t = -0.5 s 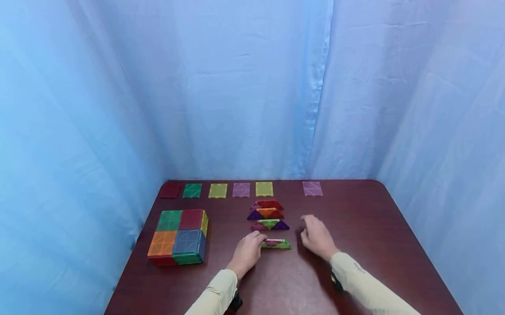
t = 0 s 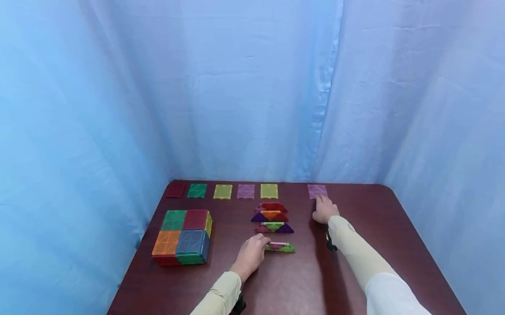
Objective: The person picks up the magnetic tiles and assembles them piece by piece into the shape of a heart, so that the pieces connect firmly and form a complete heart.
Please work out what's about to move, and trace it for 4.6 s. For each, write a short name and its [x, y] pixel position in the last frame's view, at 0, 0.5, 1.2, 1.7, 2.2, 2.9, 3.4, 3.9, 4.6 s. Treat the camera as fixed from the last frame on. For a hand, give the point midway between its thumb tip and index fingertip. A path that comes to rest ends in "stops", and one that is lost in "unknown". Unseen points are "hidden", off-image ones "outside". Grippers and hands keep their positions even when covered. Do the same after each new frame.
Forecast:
pink square tile: [317, 192] [317, 202] [317, 222] [309, 238] [301, 239] stops
left hand: [272, 242] [272, 242] [274, 244] [280, 246] [282, 246] [264, 224] [267, 224] [271, 227] [274, 226]
right hand: [320, 203] [320, 209] [318, 222] [308, 234] [300, 237] stops

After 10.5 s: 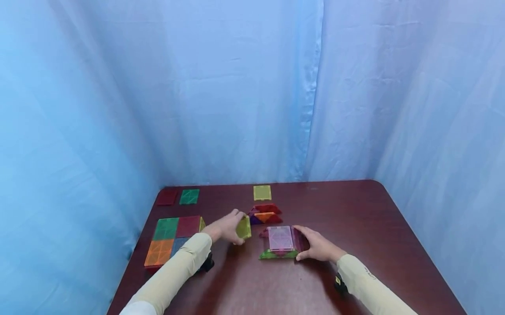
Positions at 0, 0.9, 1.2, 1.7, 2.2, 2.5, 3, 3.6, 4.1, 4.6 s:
green and pink trapezoid of triangle tiles: [280, 255] [280, 256] [280, 256] [280, 256] [279, 257] [280, 256] [302, 247] [306, 238] [293, 238] [295, 237]
pink square tile: [298, 241] [297, 242] hidden hidden hidden hidden hidden [315, 263] hidden hidden
pink square tile: [281, 238] [282, 240] [284, 241] [284, 242] [284, 243] [285, 243] [306, 232] [307, 259] hidden hidden
yellow square tile: [244, 227] [265, 243] [267, 244] [267, 245] [267, 247] [269, 246] [285, 236] [292, 239] hidden hidden
multicolored square box of magnetic tiles: [173, 242] [173, 242] [173, 242] [173, 242] [176, 242] [179, 242] [201, 249] [242, 261] [268, 264] [275, 269]
left hand: [249, 227] [275, 240] [276, 239] [223, 215] [161, 228] [164, 231] [188, 229] [225, 250] [251, 255] [256, 269]
right hand: [297, 240] [287, 239] [279, 241] [279, 242] [276, 245] [278, 244] [298, 229] [309, 223] [296, 226] [301, 236]

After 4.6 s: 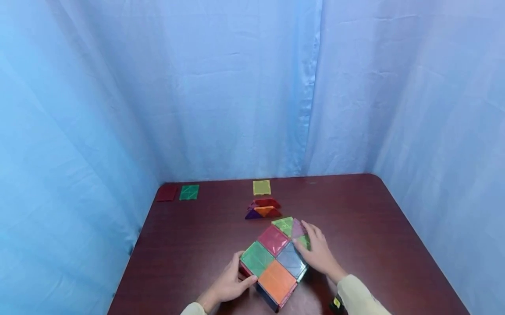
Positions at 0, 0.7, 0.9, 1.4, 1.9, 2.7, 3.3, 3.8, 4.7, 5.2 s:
green and pink trapezoid of triangle tiles: [294, 230] [354, 221] [363, 215] stops
purple, orange and red trapezoid of triangle tiles: [264, 213] [264, 213] [264, 213] [264, 213] [264, 213] [260, 212] [261, 215] [263, 227] stops
green square tile: [189, 192] [189, 192] [189, 192] [189, 192] [189, 192] [189, 191] [189, 191] [216, 216] [239, 221] [244, 221]
multicolored square box of magnetic tiles: [275, 262] [333, 242] [341, 235] stops
left hand: [257, 262] [312, 236] [320, 230] [314, 224] [252, 208] [200, 201] [200, 203] [228, 227] [247, 219] [254, 219]
right hand: [301, 229] [332, 234] [341, 229] [341, 226] [297, 205] [267, 211] [269, 215] [269, 225] [272, 227] [269, 230]

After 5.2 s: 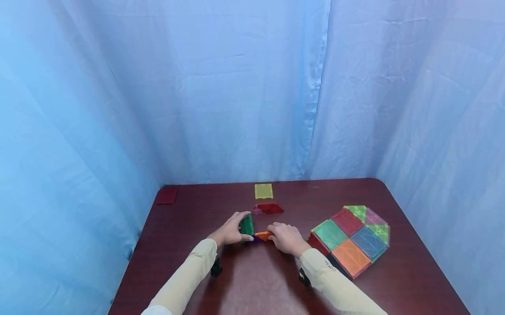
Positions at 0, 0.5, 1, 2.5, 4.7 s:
right hand: [272, 236] [274, 235] [278, 207] [268, 213] [279, 216]

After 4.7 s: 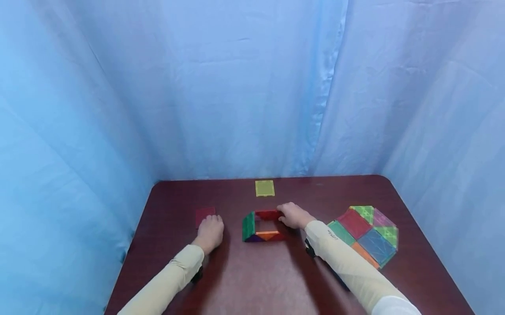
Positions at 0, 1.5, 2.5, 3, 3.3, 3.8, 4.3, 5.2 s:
purple, orange and red trapezoid of triangle tiles: [266, 236] [267, 236] [246, 243] [234, 245] [235, 246] [233, 245] [234, 245] [241, 246]
red and pink trapezoid of triangle tiles: [267, 215] [277, 214] [254, 222] [241, 223] [241, 224] [241, 224] [242, 224] hidden
yellow square tile: [264, 188] [264, 188] [264, 188] [265, 188] [270, 202] [269, 212] [264, 223] [255, 233]
red square tile: hidden [270, 224] [245, 230] [230, 232] [231, 233] [231, 233] [232, 232] [242, 235]
right hand: [281, 216] [283, 217] [281, 211] [270, 202] [273, 217] [270, 214] [267, 221] [254, 232]

